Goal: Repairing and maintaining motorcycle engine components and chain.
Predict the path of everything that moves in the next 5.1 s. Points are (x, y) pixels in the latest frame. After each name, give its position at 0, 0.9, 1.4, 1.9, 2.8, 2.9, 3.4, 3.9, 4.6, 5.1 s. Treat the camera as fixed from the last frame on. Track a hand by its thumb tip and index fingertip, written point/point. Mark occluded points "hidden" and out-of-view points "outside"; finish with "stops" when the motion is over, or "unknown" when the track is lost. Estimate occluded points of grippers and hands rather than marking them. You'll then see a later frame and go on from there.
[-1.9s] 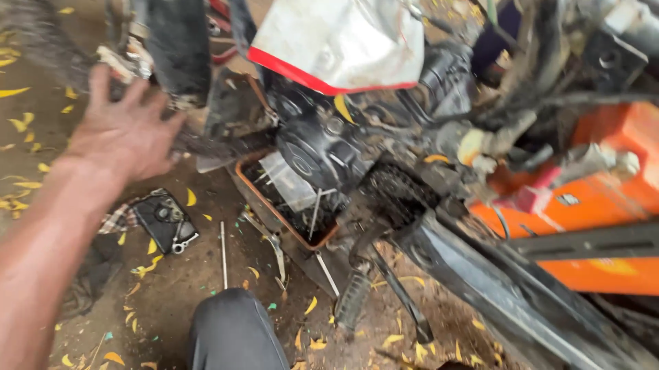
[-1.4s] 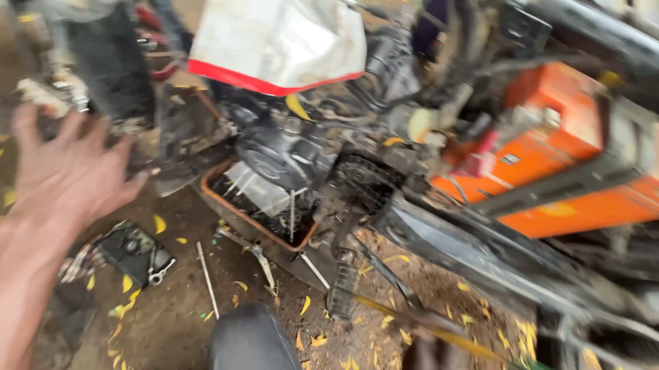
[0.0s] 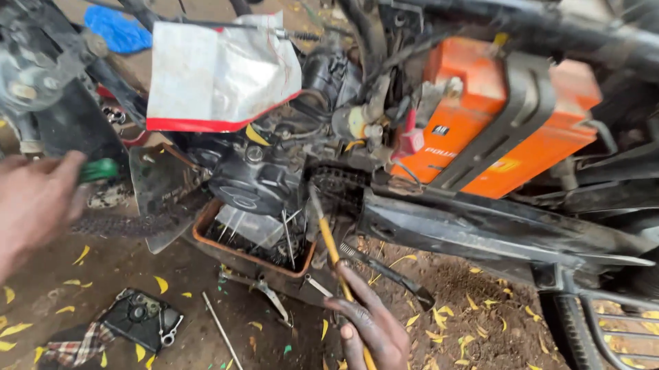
yellow-handled paintbrush: (340, 269) (346, 276) (321, 270) (327, 277) (346, 280) (343, 282) (324, 286) (320, 296) (333, 270) (350, 270)
green-handled screwdriver: (98, 171) hidden hidden (72, 171) (289, 162) (292, 168) (293, 169) (274, 165) (244, 164) hidden
right hand: (345, 321)/(337, 300) (352, 294)/(341, 267) (323, 292)/(313, 272) (325, 287)/(319, 262) (343, 283)/(335, 264) (340, 279)/(333, 260) (319, 279)/(314, 253) (307, 319)/(301, 284) (326, 268)/(323, 243) (323, 243)/(332, 221)

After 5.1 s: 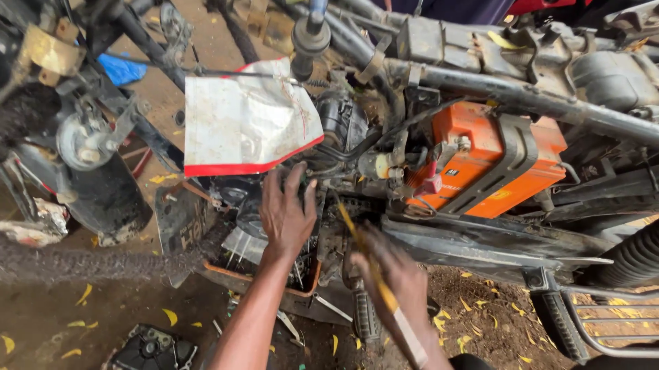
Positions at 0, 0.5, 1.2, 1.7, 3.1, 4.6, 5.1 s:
yellow-handled paintbrush: (379, 283) (385, 288) (382, 284) (385, 284) (349, 305) (335, 311) (335, 301)
left hand: (310, 183)/(299, 162) (313, 185)/(307, 165) (316, 184)/(312, 165) (315, 189)/(314, 168) (309, 186)/(306, 167) stops
right hand: (353, 257)/(360, 237) (366, 266)/(358, 247) (359, 245)/(354, 234) (359, 256)/(354, 241) (334, 284)/(329, 268) (335, 288)/(322, 274) (332, 281)/(326, 265)

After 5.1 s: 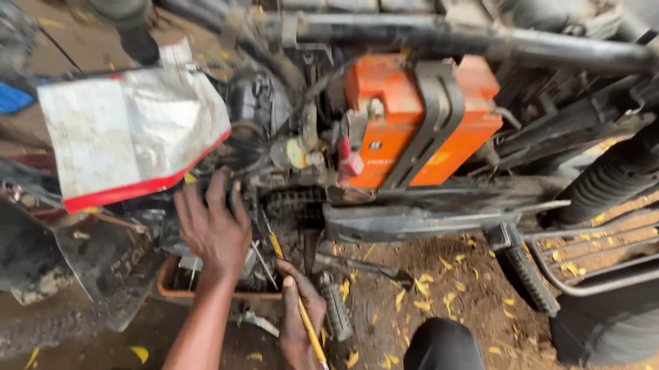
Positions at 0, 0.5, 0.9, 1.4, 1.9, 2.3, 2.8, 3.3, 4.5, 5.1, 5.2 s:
yellow-handled paintbrush: (298, 298) (305, 295) (307, 282) (305, 303) (315, 304) (308, 322) (313, 310) (341, 312) (328, 319) (320, 317) (318, 320)
green-handled screwdriver: hidden hidden hidden hidden (226, 192) (234, 189) (240, 189) (243, 194) (245, 191) stops
left hand: (233, 185)/(223, 166) (239, 178)/(227, 161) (245, 175)/(233, 158) (248, 181)/(236, 163) (251, 184)/(238, 165) (256, 187)/(245, 165) (261, 187)/(251, 170) (263, 190)/(250, 176) (271, 191)/(257, 172) (267, 196)/(250, 177) (267, 195)/(254, 174)
right hand: (290, 278)/(283, 263) (303, 270)/(292, 253) (309, 267)/(299, 247) (302, 285)/(302, 264) (309, 279)/(307, 260) (299, 291)/(302, 268) (307, 279)/(308, 259) (326, 273)/(327, 256) (327, 291)/(325, 273) (319, 285)/(321, 267) (315, 289)/(316, 273)

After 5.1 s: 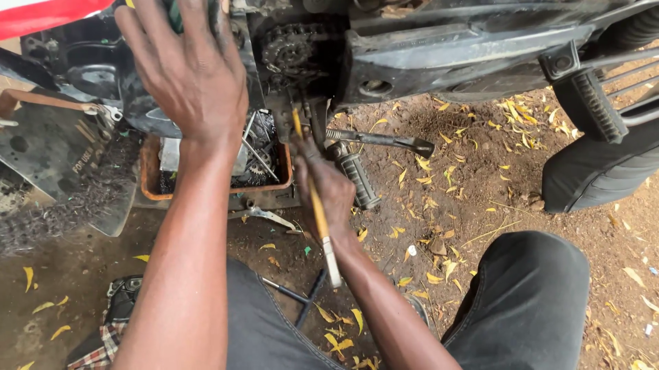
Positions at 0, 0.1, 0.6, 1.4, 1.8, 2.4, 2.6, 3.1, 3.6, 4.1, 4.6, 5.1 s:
yellow-handled paintbrush: (314, 193) (313, 196) (312, 180) (299, 178) (305, 179) (303, 176) (314, 184) (310, 191) (304, 181) (317, 179) (359, 154) (361, 150)
green-handled screwdriver: (175, 14) (177, 17) (162, 19) (159, 20) (160, 24) (158, 26) (161, 26) (166, 31) (158, 26) (163, 31) (162, 28) (158, 28)
left hand: (215, 37)/outside (215, 35)/outside (206, 32)/outside (203, 28)/outside (203, 31)/outside (203, 34)/outside (201, 27)/outside (201, 30)/outside (199, 29)/outside (201, 37)/outside stops
right hand: (307, 159)/(304, 140) (303, 164)/(300, 146) (296, 158)/(291, 139) (288, 151)/(279, 133) (291, 152)/(281, 135) (293, 151)/(281, 136) (298, 152)/(285, 137) (294, 154)/(285, 138) (291, 153)/(283, 134) (309, 141)/(303, 122) (338, 124)/(335, 109) (336, 126)/(329, 112)

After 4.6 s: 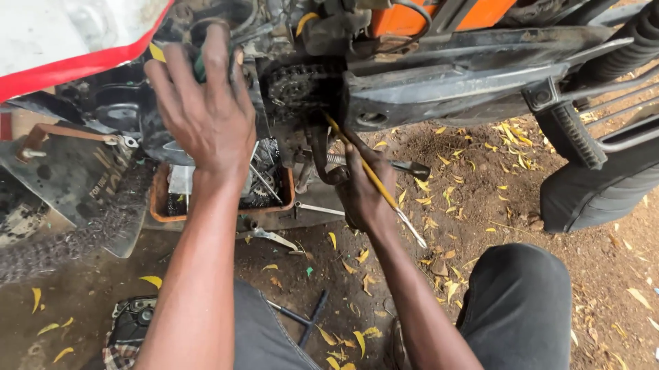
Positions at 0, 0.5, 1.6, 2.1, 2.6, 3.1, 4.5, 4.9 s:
yellow-handled paintbrush: (371, 175) (373, 171) (382, 169) (375, 180) (373, 174) (374, 186) (315, 215) (312, 205)
green-handled screwdriver: (201, 66) (197, 66) (198, 62) (200, 69) (196, 74) (195, 74) (190, 73) (214, 60)
left hand: (230, 69)/(218, 33) (229, 72)/(216, 37) (228, 74)/(217, 36) (227, 78)/(217, 37) (223, 84)/(214, 41) (224, 76)/(213, 38) (218, 77)/(208, 43) (215, 80)/(205, 42)
right hand: (351, 147)/(348, 134) (350, 149)/(342, 136) (357, 147)/(346, 137) (349, 156)/(339, 146) (347, 150)/(331, 146) (350, 158)/(337, 153) (295, 184)/(286, 175) (295, 179)/(283, 169)

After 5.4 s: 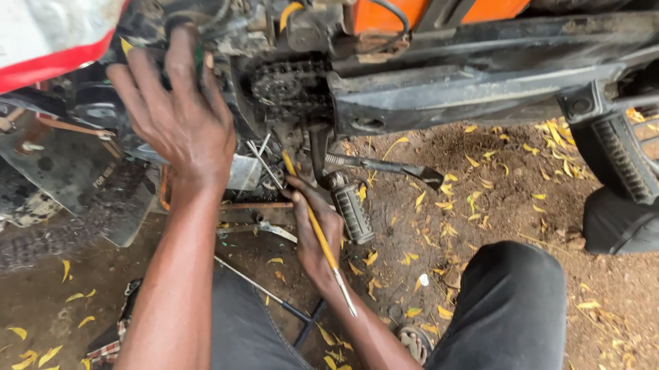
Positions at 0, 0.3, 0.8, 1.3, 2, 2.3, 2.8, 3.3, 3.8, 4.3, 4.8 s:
yellow-handled paintbrush: (315, 224) (313, 218) (303, 215) (300, 213) (316, 230) (315, 228) (302, 237) (328, 214) (287, 242) (409, 302) (436, 298)
green-handled screwdriver: (199, 62) (204, 68) (199, 69) (196, 61) (195, 69) (189, 68) (195, 78) (186, 79) hidden hidden hidden
left hand: (201, 75)/(183, 37) (205, 78)/(187, 40) (201, 76)/(183, 36) (197, 83)/(179, 39) (192, 85)/(177, 47) (189, 87)/(175, 49) (190, 92)/(178, 60) (187, 97)/(171, 62) (185, 106)/(166, 75) (187, 98)/(170, 72) (195, 103)/(183, 73)
right hand: (297, 191)/(294, 174) (297, 186)/(289, 173) (288, 183)/(280, 170) (288, 184)/(278, 169) (300, 195)/(283, 185) (300, 195)/(283, 184) (290, 204)/(285, 188) (310, 185)/(294, 177) (277, 202)/(270, 202) (407, 292)/(387, 277) (434, 232)/(423, 218)

